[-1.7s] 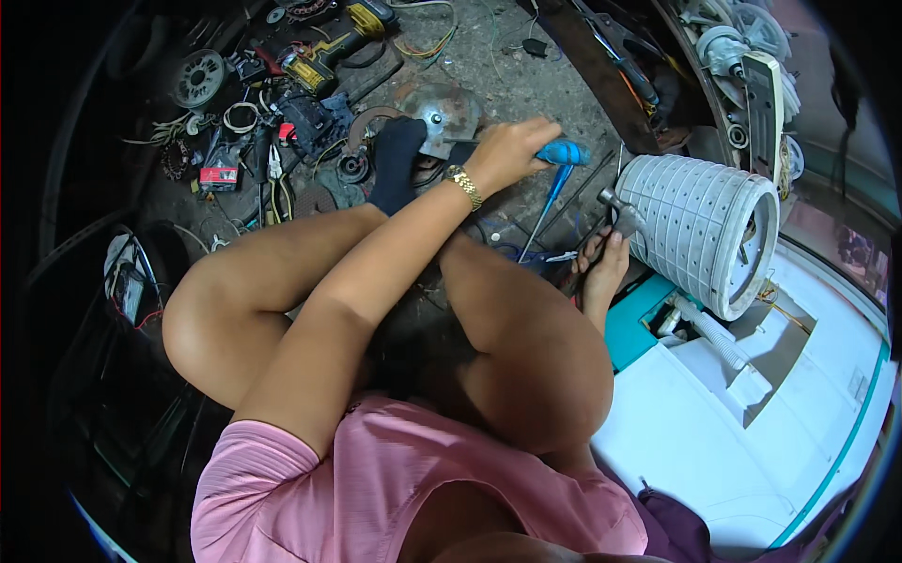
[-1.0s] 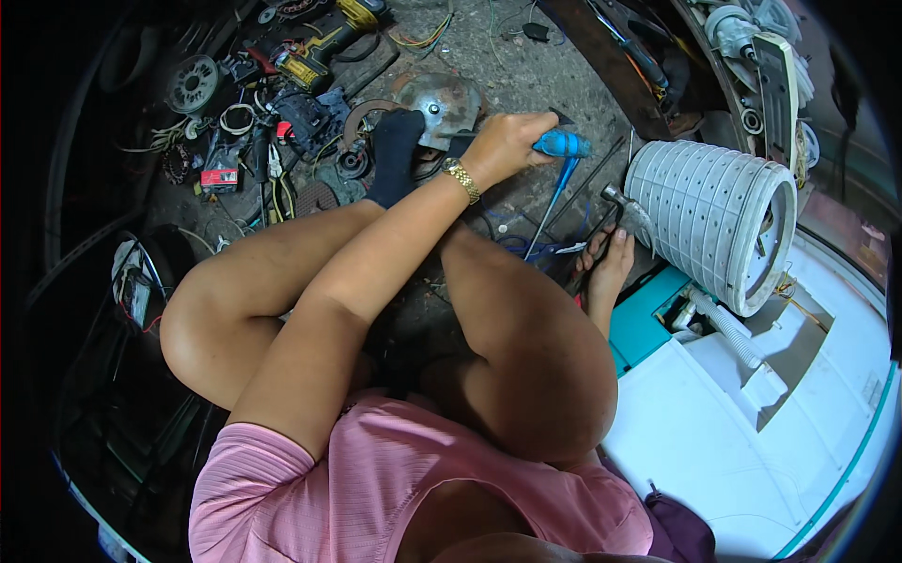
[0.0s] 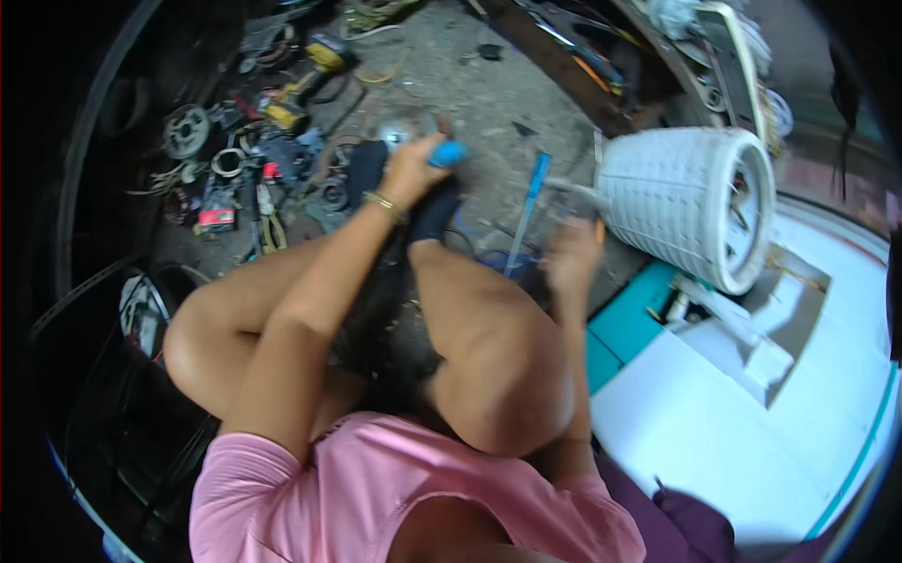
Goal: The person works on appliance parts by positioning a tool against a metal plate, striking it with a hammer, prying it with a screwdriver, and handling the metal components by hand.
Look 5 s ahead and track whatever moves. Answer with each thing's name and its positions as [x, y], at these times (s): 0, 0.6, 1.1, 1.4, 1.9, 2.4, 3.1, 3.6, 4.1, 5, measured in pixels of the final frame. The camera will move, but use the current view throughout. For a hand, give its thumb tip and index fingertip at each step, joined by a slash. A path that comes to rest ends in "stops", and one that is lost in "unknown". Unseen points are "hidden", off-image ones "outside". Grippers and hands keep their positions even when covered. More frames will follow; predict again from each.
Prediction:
claw hammer: [571, 225] [607, 214] [601, 140] [546, 98] [575, 82] [661, 172] [620, 147] [593, 115] hidden [662, 171]
screwdriver with chunky light-blue handle: [434, 156] [485, 132] [478, 121] [454, 110] [447, 107] [457, 101] [459, 106] [454, 97] [451, 95] [469, 104]
left hand: [452, 166]/[451, 143] [502, 142]/[487, 119] [496, 130]/[476, 110] [473, 116]/[456, 98] [462, 105]/[446, 95] [474, 100]/[455, 85] [479, 109]/[460, 95] [471, 101]/[455, 81] [472, 93]/[457, 79] [484, 109]/[469, 88]
right hand: [573, 219]/[565, 229] [616, 204]/[601, 206] [598, 124]/[589, 135] [536, 81]/[547, 95] [557, 65]/[565, 84] [671, 145]/[657, 155] [620, 118]/[611, 131] [586, 81]/[572, 98] [776, 35]/[742, 30] [673, 140]/[656, 151]

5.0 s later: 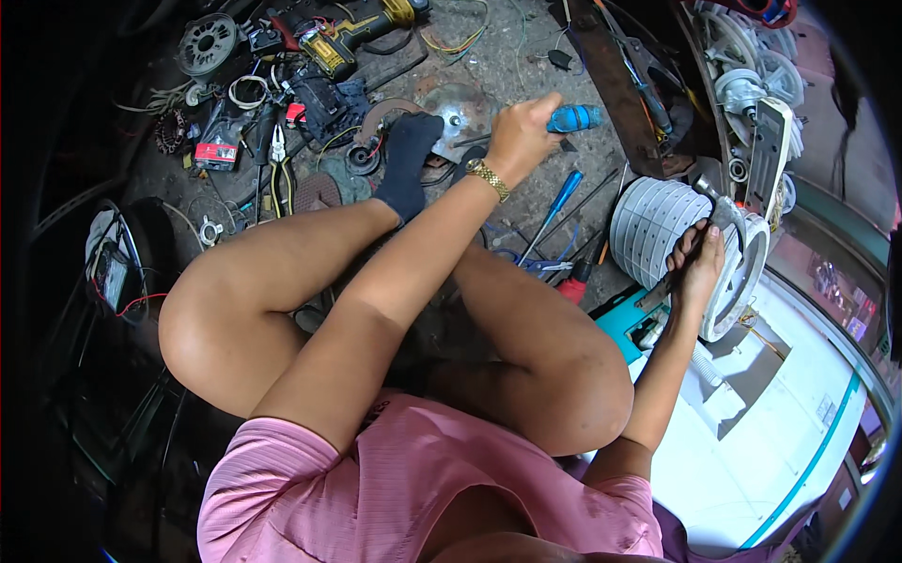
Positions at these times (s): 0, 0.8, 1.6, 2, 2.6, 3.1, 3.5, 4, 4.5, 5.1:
claw hammer: [699, 246] [686, 212] [680, 207] [685, 181] [801, 93] [738, 158] [637, 216] [623, 228] [637, 213] [646, 179]
screwdriver with chunky light-blue handle: [551, 122] [545, 117] [547, 116] [538, 106] [520, 98] [526, 140] [532, 155] [545, 132] stops
left hand: [563, 132]/[558, 108] [559, 129]/[547, 109] [559, 128]/[550, 106] [552, 115]/[544, 96] [535, 102]/[520, 89] [536, 146]/[525, 127] [538, 158]/[534, 141] [555, 139]/[550, 121] [552, 129]/[545, 110] [551, 134]/[549, 113]
right hand: [717, 227]/[698, 228] [696, 192]/[679, 196] [686, 185]/[670, 189] [692, 157]/[673, 163] [752, 76]/[741, 83] [754, 135]/[732, 135] [646, 205]/[628, 207] [632, 214]/[616, 216] [643, 198]/[628, 201] [637, 166]/[642, 172]

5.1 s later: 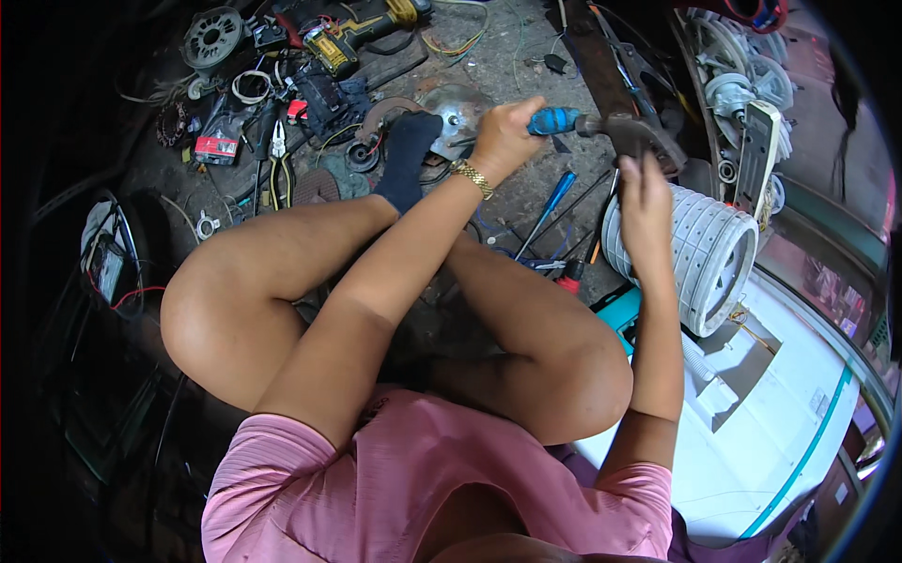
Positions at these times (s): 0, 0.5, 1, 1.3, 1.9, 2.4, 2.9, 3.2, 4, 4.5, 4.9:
claw hammer: [634, 172] [635, 201] [650, 251] [641, 236] [643, 224] [830, 320] [693, 261] [653, 247] [659, 179] [706, 190] [670, 244]
screwdriver with chunky light-blue handle: [533, 125] [493, 124] [553, 152] [540, 146] [535, 137] [538, 138] [538, 172] [550, 144] [521, 115] [525, 115] [546, 190]
left hand: [543, 132]/[542, 112] [508, 132]/[509, 113] [560, 155]/[560, 143] [546, 152]/[546, 136] [546, 146]/[544, 130] [549, 146]/[547, 132] [548, 174]/[542, 163] [556, 151]/[556, 132] [533, 123]/[531, 101] [537, 120]/[534, 100] [548, 197]/[553, 177]
right hand: [626, 159]/[630, 166] [619, 180]/[617, 193] [664, 239]/[646, 240] [654, 228]/[637, 230] [655, 210]/[636, 212] [731, 231]/[727, 221] [704, 250]/[686, 248] [668, 235]/[651, 236] [662, 159]/[643, 163] [629, 170]/[628, 173] [671, 225]/[660, 223]

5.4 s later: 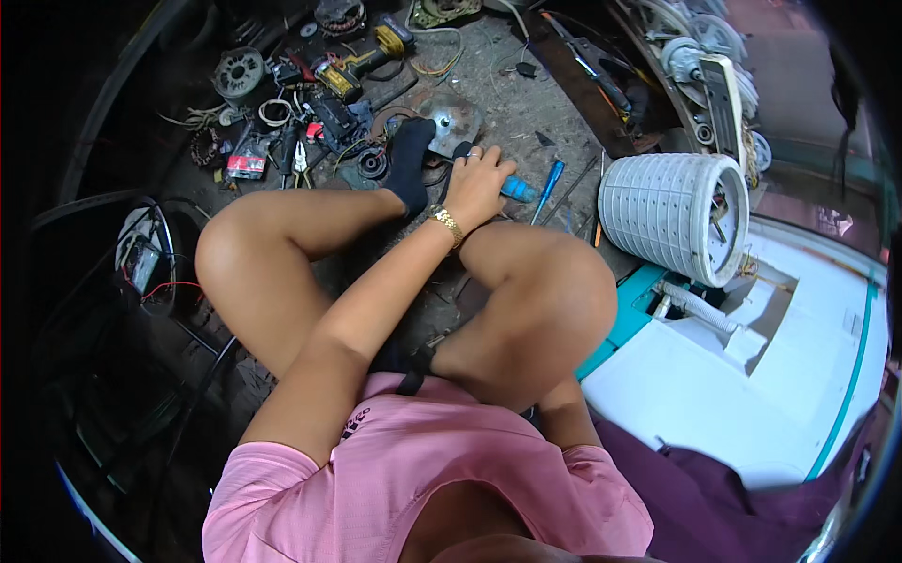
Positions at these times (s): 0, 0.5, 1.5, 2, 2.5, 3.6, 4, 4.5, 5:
screwdriver with chunky light-blue handle: [499, 182] [467, 79] [354, 124] [387, 153] [417, 141] [396, 138] stops
long screwdriver with slim blue handle: [544, 197] [544, 197] [544, 197] [544, 197] [535, 193] [575, 88] [570, 86] stops
motor with round metal plate and rusty brackets: [445, 125] [445, 125] [445, 125] [450, 127] [464, 152] [472, 145] stops
left hand: [500, 197]/[511, 173] [472, 114]/[479, 60] [373, 127]/[354, 132] [410, 143]/[375, 146] [434, 142]/[414, 135] [470, 136]/[468, 118] [469, 136]/[467, 117] [469, 135]/[466, 118] [478, 136]/[470, 118]
right hand: [537, 247]/[541, 244] [606, 275]/[610, 264] [569, 187]/[567, 185] [468, 113]/[478, 109] [540, 174]/[562, 168] [676, 99]/[676, 77] [669, 94]/[670, 75] [672, 110]/[671, 88] [647, 98]/[669, 93]

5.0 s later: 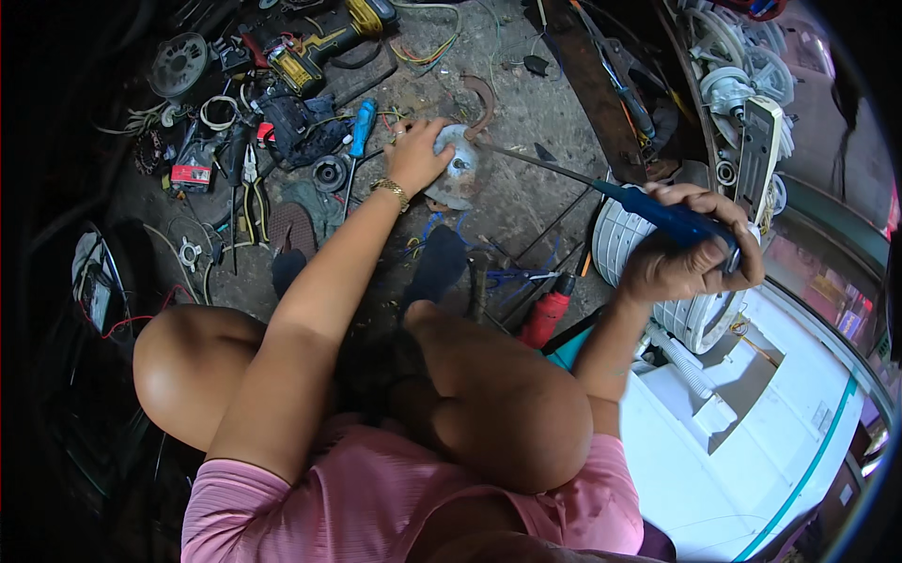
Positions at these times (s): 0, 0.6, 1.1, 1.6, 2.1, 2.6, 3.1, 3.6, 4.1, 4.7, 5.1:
long screwdriver with slim blue handle: [603, 187] [578, 175] [565, 165] [565, 172] [586, 130] [593, 236] [522, 220] stops
motor with round metal plate and rusty brackets: [451, 166] [444, 156] [445, 156] [444, 156] [445, 160] [432, 166] [437, 165] [436, 169] [443, 168] [424, 196] [418, 199]
left hand: [454, 152]/[447, 127] [458, 155]/[446, 130] [453, 157]/[445, 131] [451, 157]/[445, 129] [457, 156]/[451, 131] [434, 160]/[437, 127] [400, 175]/[395, 153] [401, 180]/[401, 157] [412, 171]/[405, 161] [396, 200]/[398, 169] [378, 269]/[381, 232]
right hand: [720, 247]/[746, 231] [653, 212]/[639, 195] [644, 197]/[636, 190] [641, 198]/[631, 193] [689, 151]/[641, 117] [604, 302]/[615, 291] [501, 246]/[515, 229] [463, 215]/[454, 197] [472, 179]/[484, 167] [448, 248]/[456, 230] [482, 295]/[492, 282]

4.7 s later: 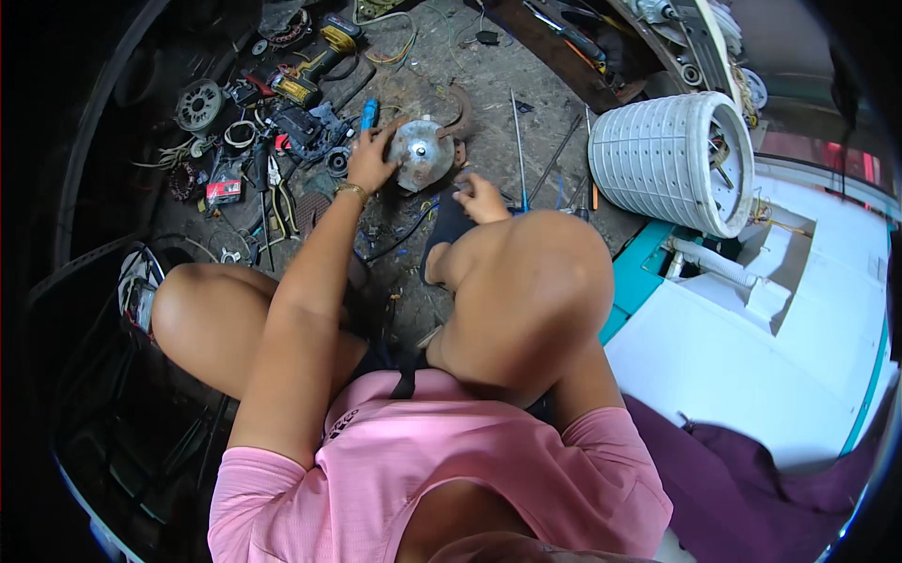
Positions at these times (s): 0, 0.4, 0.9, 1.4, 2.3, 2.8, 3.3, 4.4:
left hand: [398, 161]/[393, 135] [395, 224]/[393, 194] [376, 202]/[368, 180] [360, 122]/[361, 106] [397, 120]/[393, 127] [401, 129]/[395, 132] [402, 127]/[396, 131] [396, 119]/[392, 123]
right hand: [455, 196]/[459, 180] [497, 231]/[504, 218] [518, 231]/[523, 220] [532, 152]/[535, 150] [588, 15]/[602, 20] [570, 51]/[584, 48] [591, 58]/[606, 66] [592, 37]/[624, 50]

